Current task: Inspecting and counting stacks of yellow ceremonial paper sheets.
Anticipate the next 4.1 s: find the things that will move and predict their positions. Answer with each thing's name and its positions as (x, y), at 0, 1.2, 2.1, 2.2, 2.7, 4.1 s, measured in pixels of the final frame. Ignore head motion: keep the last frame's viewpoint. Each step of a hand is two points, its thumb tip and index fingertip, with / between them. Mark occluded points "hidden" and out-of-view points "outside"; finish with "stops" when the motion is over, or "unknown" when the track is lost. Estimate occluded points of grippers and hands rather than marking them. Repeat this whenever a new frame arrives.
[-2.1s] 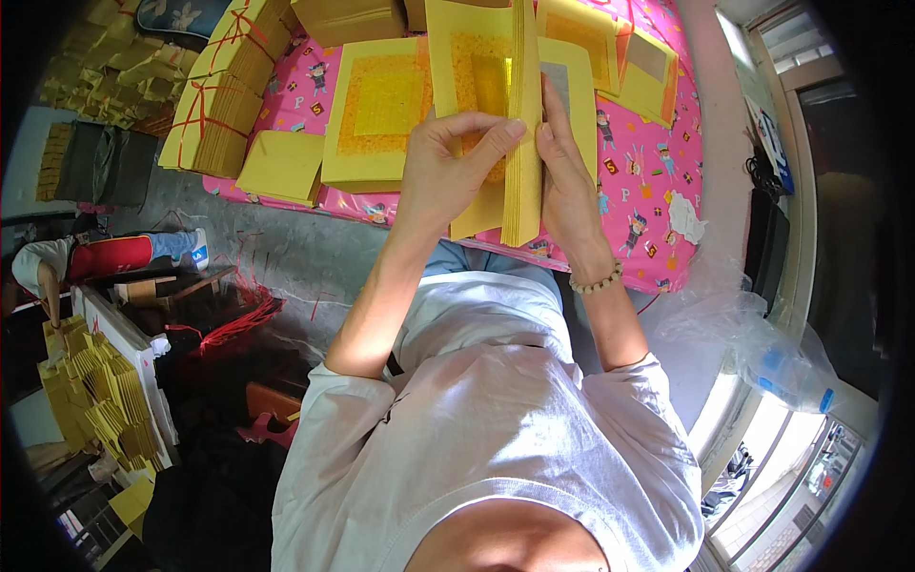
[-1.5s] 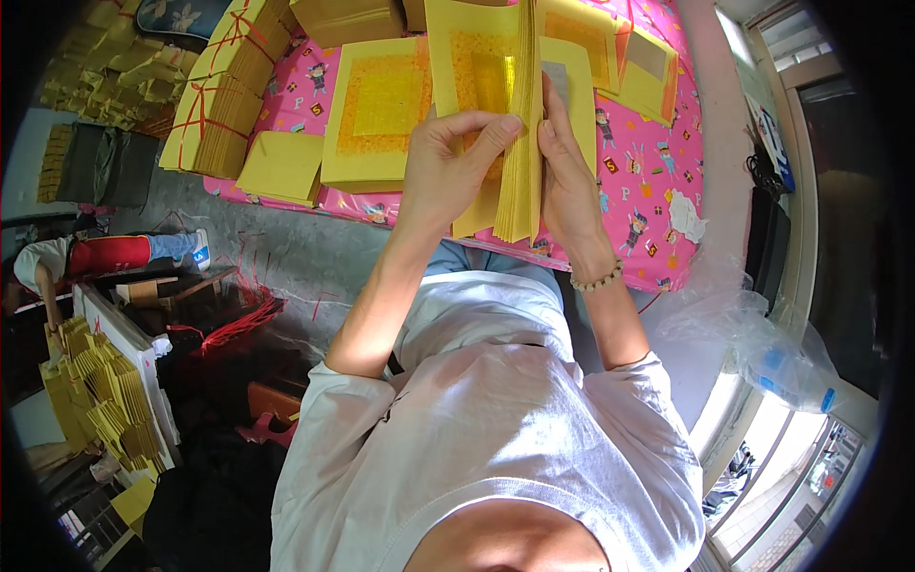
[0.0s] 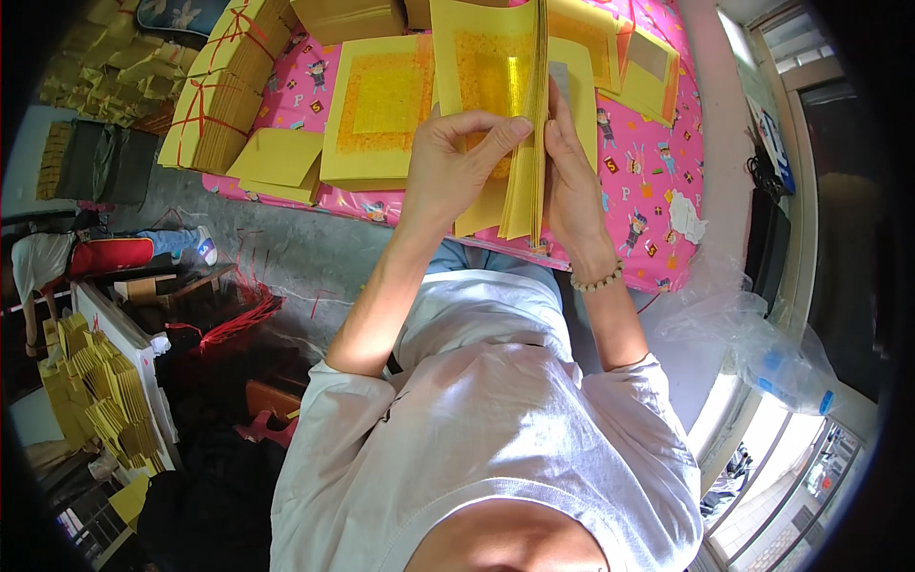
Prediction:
first bunch of yellow gold-foil paper sheets: (497, 103) (507, 102) (535, 46) (536, 47) (512, 86) (548, 91)
left hand: (526, 126)/(524, 133) (487, 112)/(465, 59) (485, 70)/(470, 33) (479, 65)/(472, 30) (469, 76)/(475, 57) (526, 93)/(523, 57)

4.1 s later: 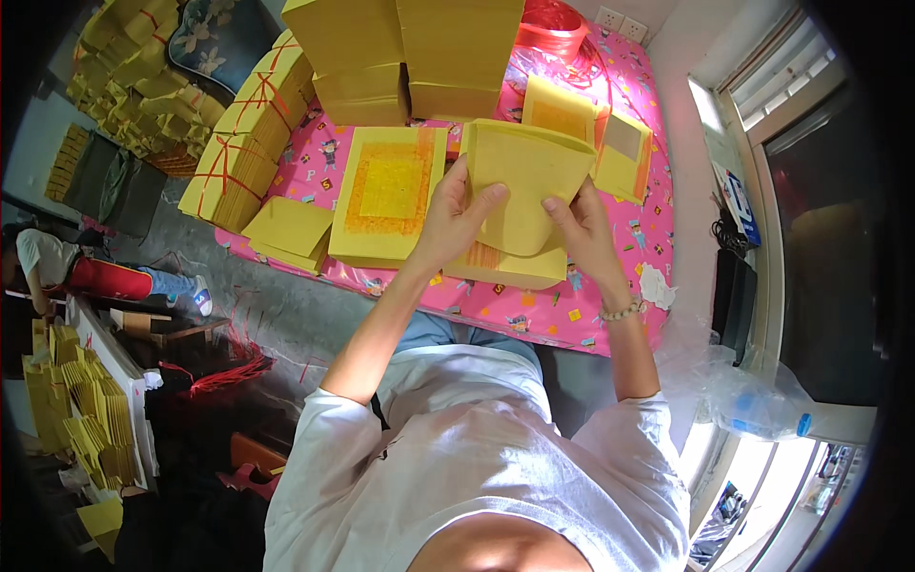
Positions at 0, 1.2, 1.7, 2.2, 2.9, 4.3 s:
first bunch of yellow gold-foil paper sheets: (525, 186) (522, 172) (522, 171) (531, 168) (530, 182) (517, 194)
left hand: (506, 189)/(505, 156) (500, 171)/(497, 138) (513, 148)/(513, 139) (513, 163)/(511, 136) (520, 165)/(521, 143) (492, 176)/(493, 148)
right hand: (543, 200)/(553, 157) (535, 184)/(541, 152) (545, 153)/(534, 149) (557, 145)/(561, 125) (556, 128)/(555, 110) (561, 165)/(546, 160)

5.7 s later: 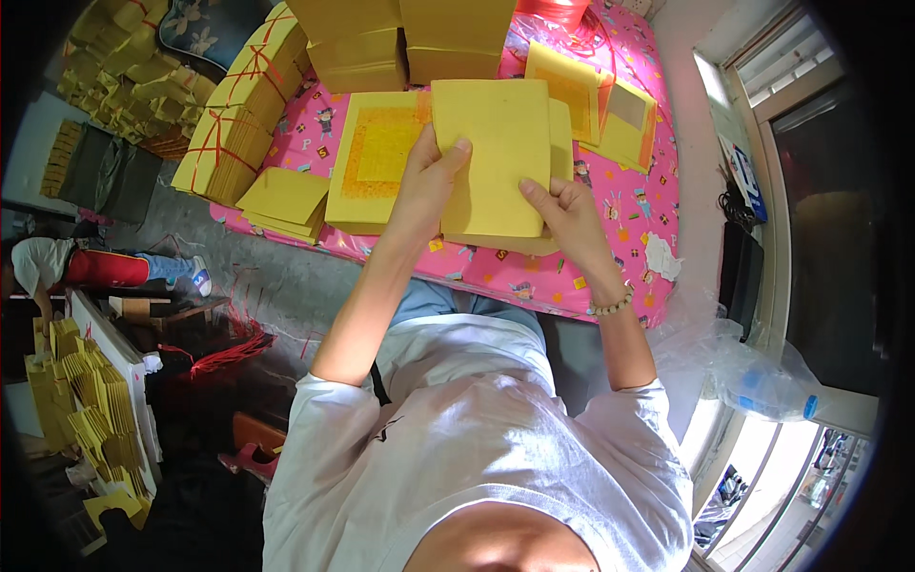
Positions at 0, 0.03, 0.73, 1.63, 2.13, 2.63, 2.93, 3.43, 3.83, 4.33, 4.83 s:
first bunch of yellow gold-foil paper sheets: (492, 157) (492, 157) (417, 158) (373, 218) (300, 225) (263, 197) (281, 203) (285, 201) (287, 200) (275, 199) (275, 199)
left hand: (470, 140)/(471, 120) (468, 140)/(469, 119) (402, 162)/(392, 136) (375, 212)/(370, 186) (317, 223)/(310, 202) (261, 208)/(263, 200) (279, 211)/(278, 207) (284, 209)/(281, 206) (285, 206)/(281, 212) (306, 212)/(285, 202) (375, 221)/(369, 208)
right hand: (526, 180)/(513, 183) (524, 183)/(512, 186) (490, 186)/(482, 176) (434, 169)/(438, 181) (364, 195)/(377, 203) (341, 167)/(349, 160) (379, 178)/(382, 164) (389, 187)/(391, 173) (404, 217)/(404, 189) (413, 212)/(420, 198) (403, 201)/(416, 191)

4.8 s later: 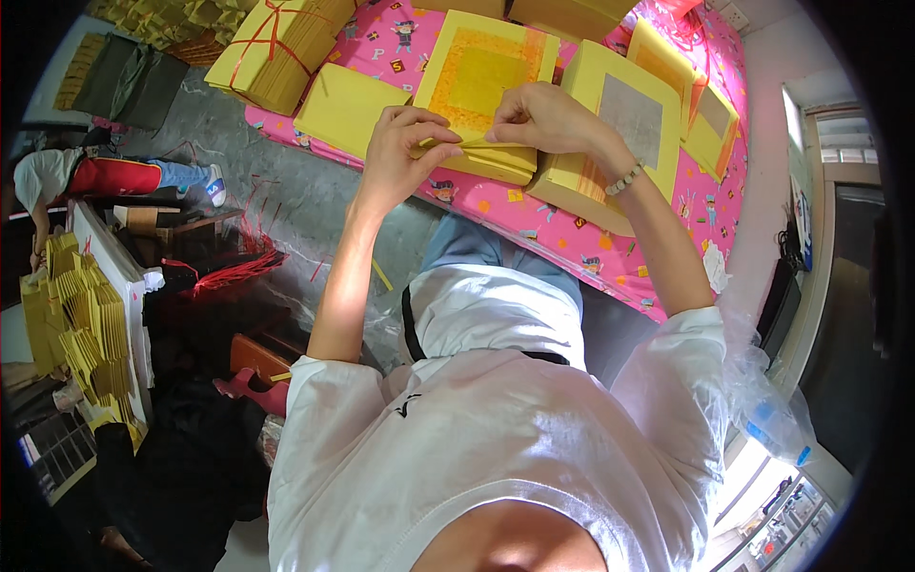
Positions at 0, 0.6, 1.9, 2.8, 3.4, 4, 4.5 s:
second bunch of yellow gold-foil paper sheets: (482, 83) (486, 85) (493, 85) outside (676, 117) (673, 123) (681, 131)
left hand: (456, 154)/(451, 137) (454, 153)/(451, 136) (468, 127)/(452, 118) (434, 51)/(428, 31) (562, 98)/(562, 78) (566, 104)/(569, 88) (568, 106)/(568, 91)
right hand: (494, 139)/(507, 131) (491, 135)/(515, 133) (522, 157)/(515, 134) (610, 70)/(628, 45) (704, 142)/(708, 122) (706, 159)/(709, 135) (711, 162)/(712, 140)

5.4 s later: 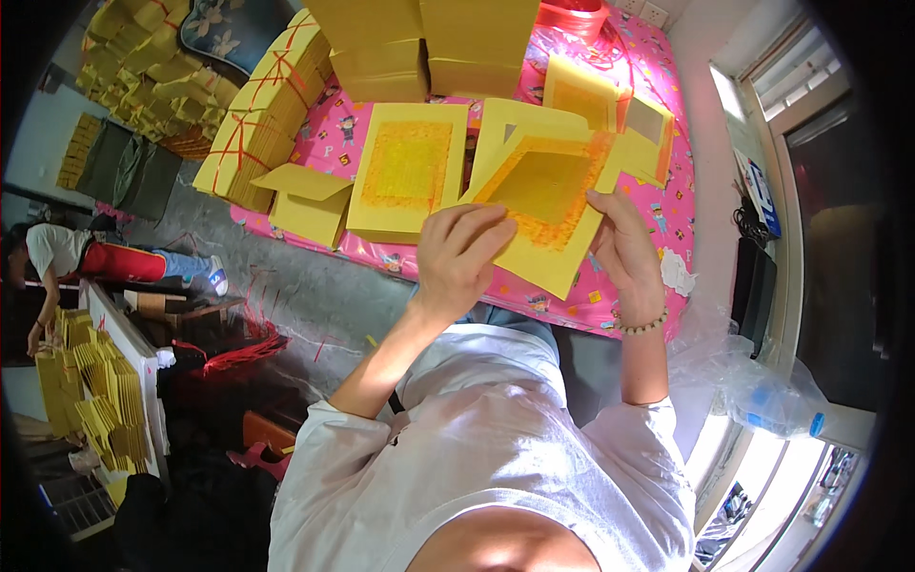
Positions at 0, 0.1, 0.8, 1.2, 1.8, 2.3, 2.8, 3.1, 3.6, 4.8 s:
second bunch of yellow gold-foil paper sheets: (543, 193) (541, 195) (585, 195) (569, 222) (536, 211) (534, 159) (535, 178) (509, 194) (504, 180) (508, 191)
left hand: (478, 244)/(506, 223) (485, 249)/(515, 227) (494, 238)/(502, 222) (486, 226)/(493, 217) (477, 213)/(483, 204) (459, 208)/(466, 184) (491, 239)/(487, 194) (468, 204)/(465, 157) (523, 226)/(506, 206) (518, 219)/(516, 221)
right hand: (595, 188)/(579, 169) (597, 190)/(581, 173) (600, 137)/(554, 122) (573, 141)/(531, 133) (552, 144)/(514, 140) (633, 159)/(615, 138) (588, 214)/(579, 163) (573, 221)/(568, 178) (551, 238)/(540, 193) (546, 240)/(546, 193)

